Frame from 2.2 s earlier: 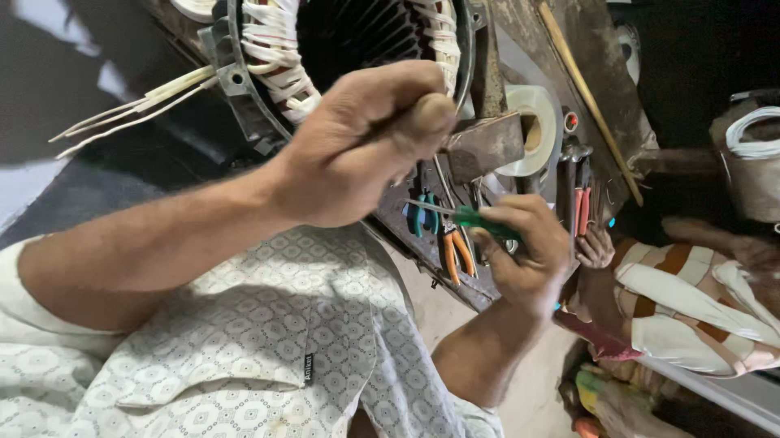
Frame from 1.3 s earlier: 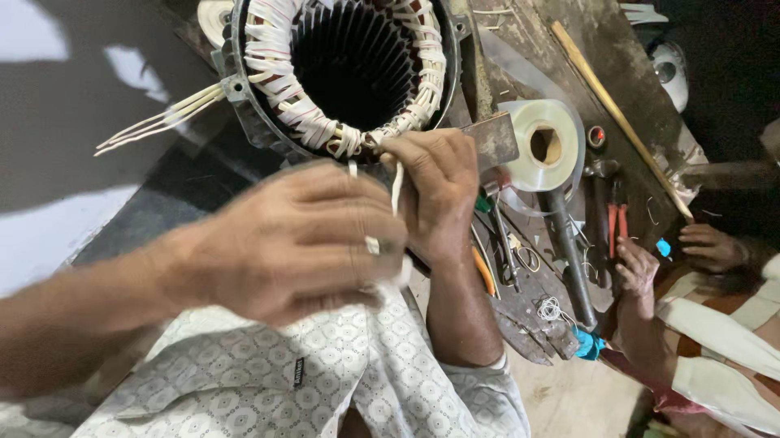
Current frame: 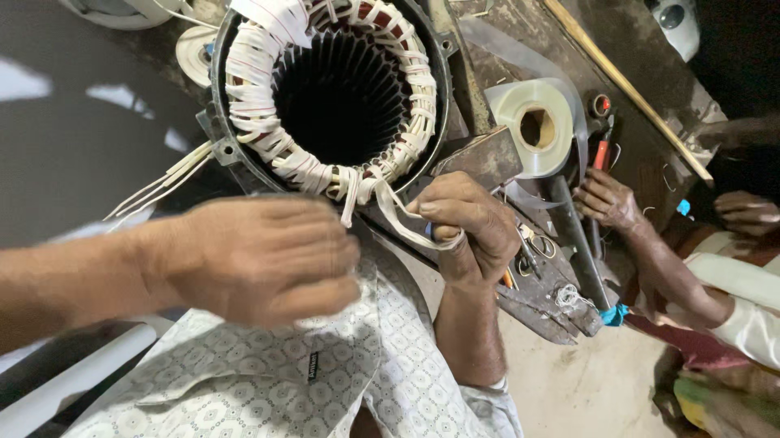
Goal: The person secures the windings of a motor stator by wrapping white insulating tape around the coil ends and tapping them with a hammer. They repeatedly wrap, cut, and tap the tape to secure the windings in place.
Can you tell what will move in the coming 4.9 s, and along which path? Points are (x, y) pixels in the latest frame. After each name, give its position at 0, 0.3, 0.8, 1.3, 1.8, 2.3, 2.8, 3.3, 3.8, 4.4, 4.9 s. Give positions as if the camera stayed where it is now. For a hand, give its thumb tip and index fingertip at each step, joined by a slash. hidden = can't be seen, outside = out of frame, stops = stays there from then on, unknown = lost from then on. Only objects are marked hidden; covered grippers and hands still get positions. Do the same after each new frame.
white binding tape strip: (417, 236) (450, 246) (401, 251) (387, 252) (330, 120) (252, 215) (249, 218) (277, 226) (265, 228) (297, 225) (273, 213)
small red-tipped metal hammer: (510, 228) (510, 228) (510, 228) (510, 228) (510, 228) (510, 228) (510, 228) (512, 205) (429, 246) (422, 232) (416, 220)
left hand: (372, 283)/(375, 265) (335, 180)/(345, 167) (352, 230)/(352, 211) (325, 170)/(354, 170) (324, 86)/(333, 115) (338, 149)/(327, 94) (318, 144)/(301, 135) (324, 163)/(321, 155) (323, 195)/(315, 188) (313, 196)/(300, 190) (427, 109)/(396, 116)
right hand: (444, 235)/(431, 206) (488, 256)/(441, 190) (385, 288)/(401, 197) (363, 294)/(396, 184) (369, 238)/(375, 186) (448, 188)/(445, 170) (500, 214)/(512, 199) (513, 214)/(523, 213) (445, 314)/(458, 292) (419, 296)/(436, 279) (430, 278)/(441, 264)

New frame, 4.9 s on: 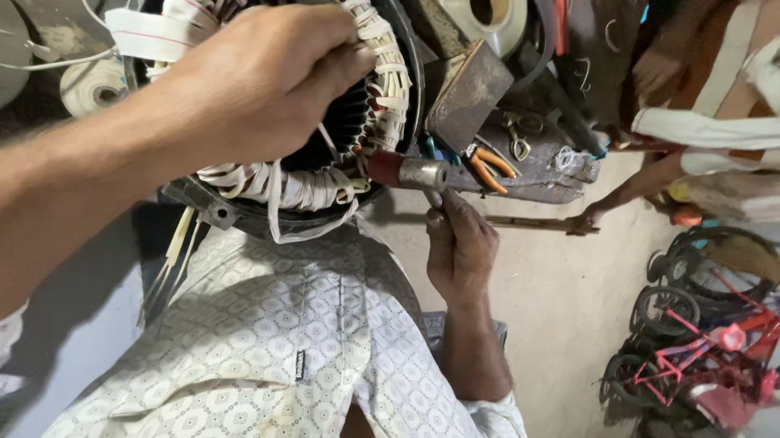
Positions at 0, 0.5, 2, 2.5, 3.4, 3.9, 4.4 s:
white binding tape strip: (283, 231) (379, 187) (384, 183) (395, 197) (393, 220) (415, 224) (428, 207)
small red-tipped metal hammer: (429, 183) (353, 138) (457, 23) (363, 119) (454, 135) stops
left hand: (379, 54)/(346, 72) (405, 286)/(394, 264) (442, 285)/(426, 266) (421, 297)/(409, 280) (433, 297)/(429, 280) (315, 161)/(320, 135) (296, 140)/(309, 137)
right hand: (441, 207)/(443, 188) (468, 175)/(470, 141) (505, 114)/(500, 69) (450, 166)/(438, 123) (482, 125)/(488, 117) (382, 141)/(375, 126) (403, 157)/(391, 129)

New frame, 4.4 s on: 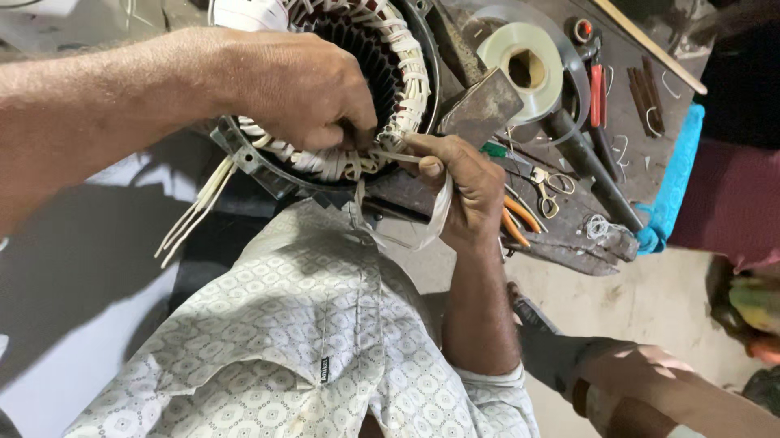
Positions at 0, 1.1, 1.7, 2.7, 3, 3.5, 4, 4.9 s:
white binding tape strip: (436, 219) (413, 202) (376, 200) (324, 165) (318, 168) (316, 178) (342, 168) (294, 179)
small red-tipped metal hammer: (482, 179) (482, 179) (482, 179) (482, 179) (482, 179) (491, 193) (518, 224) (412, 252)
left hand: (333, 139)/(346, 141) (369, 168)/(356, 166) (267, 138)/(255, 116) (313, 134)/(296, 128) (349, 139)/(308, 140) (327, 173)/(328, 170) (329, 185)/(333, 176) (322, 147)/(292, 152)
right hand: (418, 158)/(413, 136) (391, 184)/(383, 159) (409, 204)/(385, 150) (497, 171)/(504, 161) (468, 209)/(480, 203) (478, 201)/(489, 191) (496, 261)/(478, 256) (414, 289)/(403, 287)

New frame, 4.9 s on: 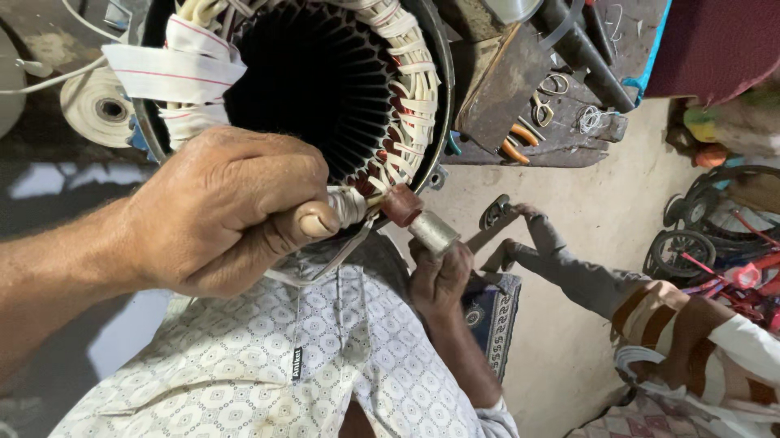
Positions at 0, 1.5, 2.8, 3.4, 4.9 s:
white binding tape strip: (319, 270) hidden (389, 201) (406, 270) (474, 280)
small red-tipped metal hammer: (430, 234) (377, 76) (571, 67) hidden (461, 105)
left hand: (338, 223)/(296, 226) (413, 319)/(400, 295) (400, 318)/(395, 296) (463, 370)/(442, 343) (356, 217)/(310, 220)
right hand: (435, 257)/(418, 249) (515, 157)/(509, 117) (562, 125)/(573, 104) (415, 229)/(430, 208) (451, 185)/(402, 160)

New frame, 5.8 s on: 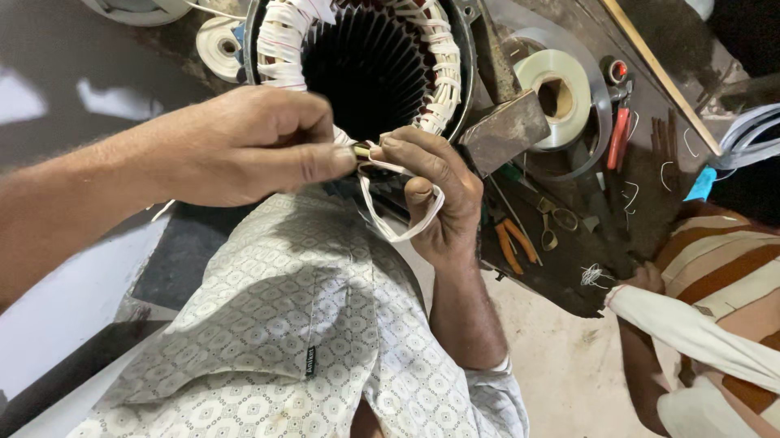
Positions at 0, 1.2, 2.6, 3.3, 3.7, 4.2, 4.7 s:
white binding tape strip: (402, 236) (426, 230) (339, 122) (398, 262) (392, 180) (382, 152) (363, 107)
small red-tipped metal hammer: (480, 185) (480, 185) (480, 185) (480, 185) (519, 203) (570, 228) (445, 263)
left hand: (327, 166)/(313, 161) (354, 176)/(355, 166) (354, 196)/(400, 195) (341, 199)/(388, 193) (291, 139)/(330, 158) (328, 127)/(353, 130) (312, 123)/(337, 98)
right hand: (409, 187)/(388, 147) (435, 183)/(408, 147) (383, 184)/(405, 146) (409, 297)/(406, 273) (472, 193)/(490, 191) (525, 277)/(523, 257) (428, 288)/(443, 274)

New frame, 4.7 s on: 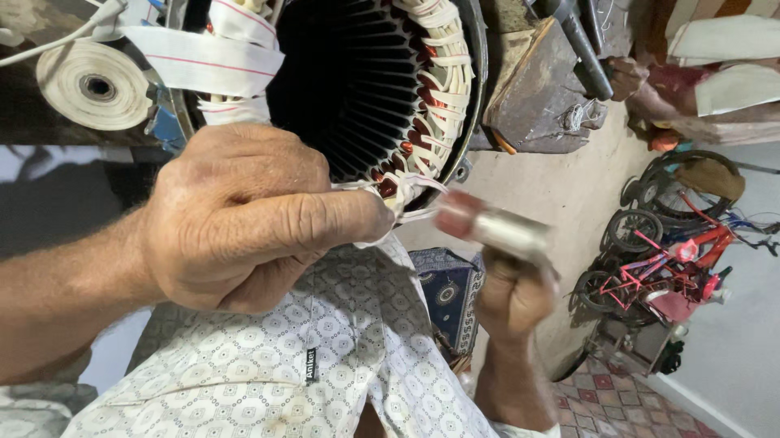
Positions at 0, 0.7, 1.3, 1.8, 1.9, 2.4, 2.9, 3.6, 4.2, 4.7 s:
white binding tape strip: (414, 189) (439, 171) (446, 236) (439, 233) (441, 236) (409, 206) (414, 243) (501, 191) (494, 211) (483, 201)
small red-tipped metal hammer: (502, 234) (511, 204) outside (422, 130) (593, 7) (495, 116) (484, 103) (465, 81) stops
left hand: (355, 224)/(389, 205) (442, 128)/(494, 132) (427, 330)/(460, 329) (433, 325)/(479, 327) (432, 328)/(481, 331) (411, 308)/(456, 308) (434, 351)/(472, 351) (307, 179)/(313, 169) (395, 198)/(387, 196) (303, 145)/(301, 120)
right hand: (485, 250)/(487, 224) (532, 228)/(518, 221) (579, 128)/(575, 70) (527, 193)/(492, 138) (625, 137)/(633, 99) (503, 129)/(517, 116) (468, 172)/(487, 159) (427, 195)/(414, 181) (433, 203)/(405, 179) (443, 193)/(420, 156)

